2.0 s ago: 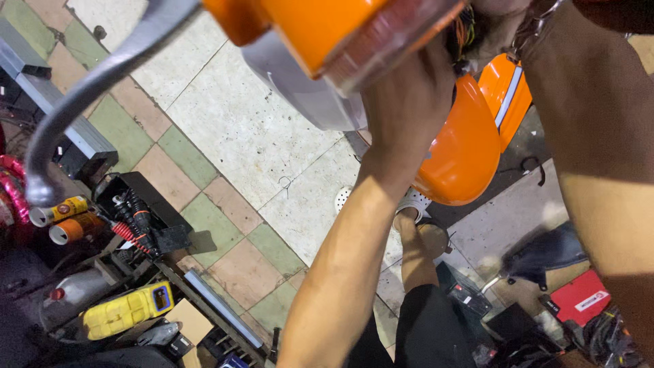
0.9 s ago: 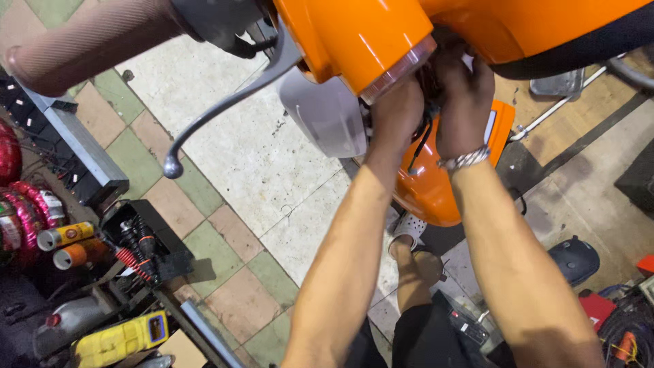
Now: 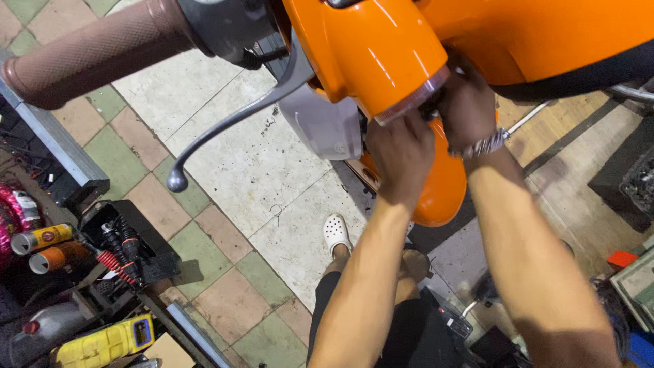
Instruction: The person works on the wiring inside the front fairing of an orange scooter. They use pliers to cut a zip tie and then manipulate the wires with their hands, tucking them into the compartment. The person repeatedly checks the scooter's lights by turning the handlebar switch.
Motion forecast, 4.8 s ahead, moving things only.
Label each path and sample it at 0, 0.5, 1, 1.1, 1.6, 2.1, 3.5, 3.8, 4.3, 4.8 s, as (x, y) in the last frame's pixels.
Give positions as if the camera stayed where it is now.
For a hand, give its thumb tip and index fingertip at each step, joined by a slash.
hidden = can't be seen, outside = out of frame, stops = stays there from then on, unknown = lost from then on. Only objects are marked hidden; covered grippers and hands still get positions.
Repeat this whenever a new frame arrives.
bundle of multicolored wires: (429, 108) (424, 114) (419, 119) (416, 119) (403, 114) (398, 120) (421, 101) (414, 102) (407, 102) (402, 98)
left hand: (413, 107)/(411, 99) (446, 139)/(435, 117) (399, 109)/(396, 104) (400, 114)/(402, 115) (386, 185)/(382, 180) (378, 182)/(378, 175) (406, 83)/(407, 72) (396, 78)/(394, 76) (391, 84)/(395, 66) (389, 86)/(391, 73)
right hand: (435, 77)/(429, 65) (437, 73)/(429, 69) (428, 83)/(414, 77) (439, 95)/(425, 77) (425, 74)/(430, 53) (420, 77)/(421, 58) (410, 78)/(408, 62) (410, 84)/(409, 65) stops

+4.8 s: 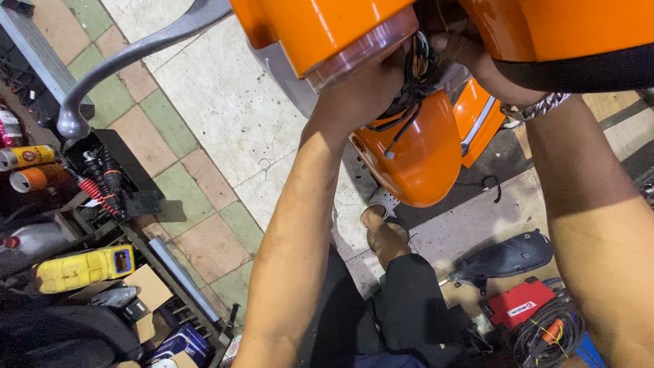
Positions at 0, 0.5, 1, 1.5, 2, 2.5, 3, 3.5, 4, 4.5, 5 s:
bundle of multicolored wires: (419, 63) (421, 64) (422, 58) (428, 56) (398, 95) (403, 97) (446, 71) (446, 71) (446, 71) (446, 71) (406, 86)
left hand: (407, 44)/(412, 28) (410, 44)/(415, 24) (408, 56)/(419, 16) (408, 62)/(418, 30) (388, 74)/(392, 58) (399, 98)/(388, 88) outside outside outside outside (401, 95)/(399, 87)
right hand: (434, 44)/(435, 26) (437, 41)/(438, 28) (439, 40)/(432, 22) (441, 42)/(442, 17) (419, 90)/(428, 60) (417, 108)/(416, 98) outside outside outside (584, 141)/(563, 146) (421, 95)/(429, 68)

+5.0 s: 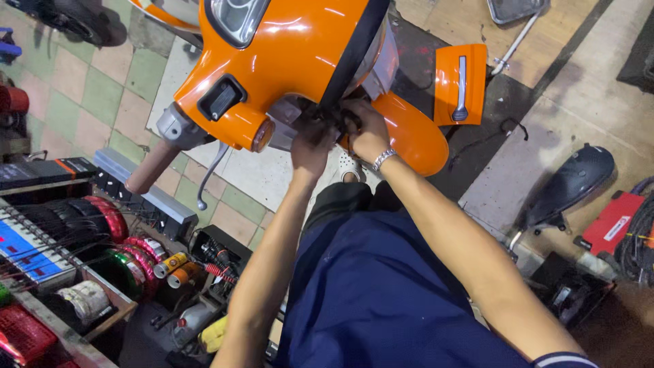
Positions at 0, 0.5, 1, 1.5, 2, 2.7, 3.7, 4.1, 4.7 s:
bundle of multicolored wires: (337, 121) (335, 115) (338, 117) (339, 118) (347, 115) (337, 110) (329, 106) stops
left hand: (334, 129)/(332, 124) (328, 106)/(331, 106) (328, 113)/(335, 104) (327, 114)/(331, 103) (335, 109)/(332, 97) (334, 97)/(334, 99) (314, 101)/(309, 92) (305, 101)/(308, 89) (321, 100)/(319, 85)
right hand: (351, 119)/(344, 103) (346, 114)/(343, 101) (345, 114)/(348, 106) (352, 113)/(350, 105) (347, 115)/(349, 110) (325, 118)/(320, 115) (321, 109)/(318, 111) (326, 115)/(325, 112) (320, 116)/(318, 114)

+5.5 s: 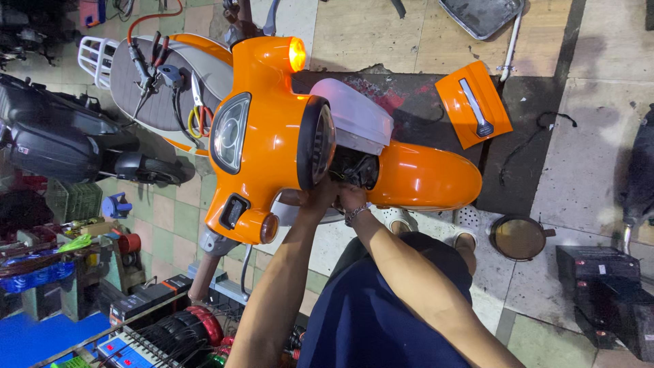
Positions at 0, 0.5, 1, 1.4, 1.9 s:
left hand: (337, 183)/(326, 168) (332, 179)/(325, 164) (334, 182)/(330, 181) (339, 185)/(335, 183) (344, 181)/(337, 177)

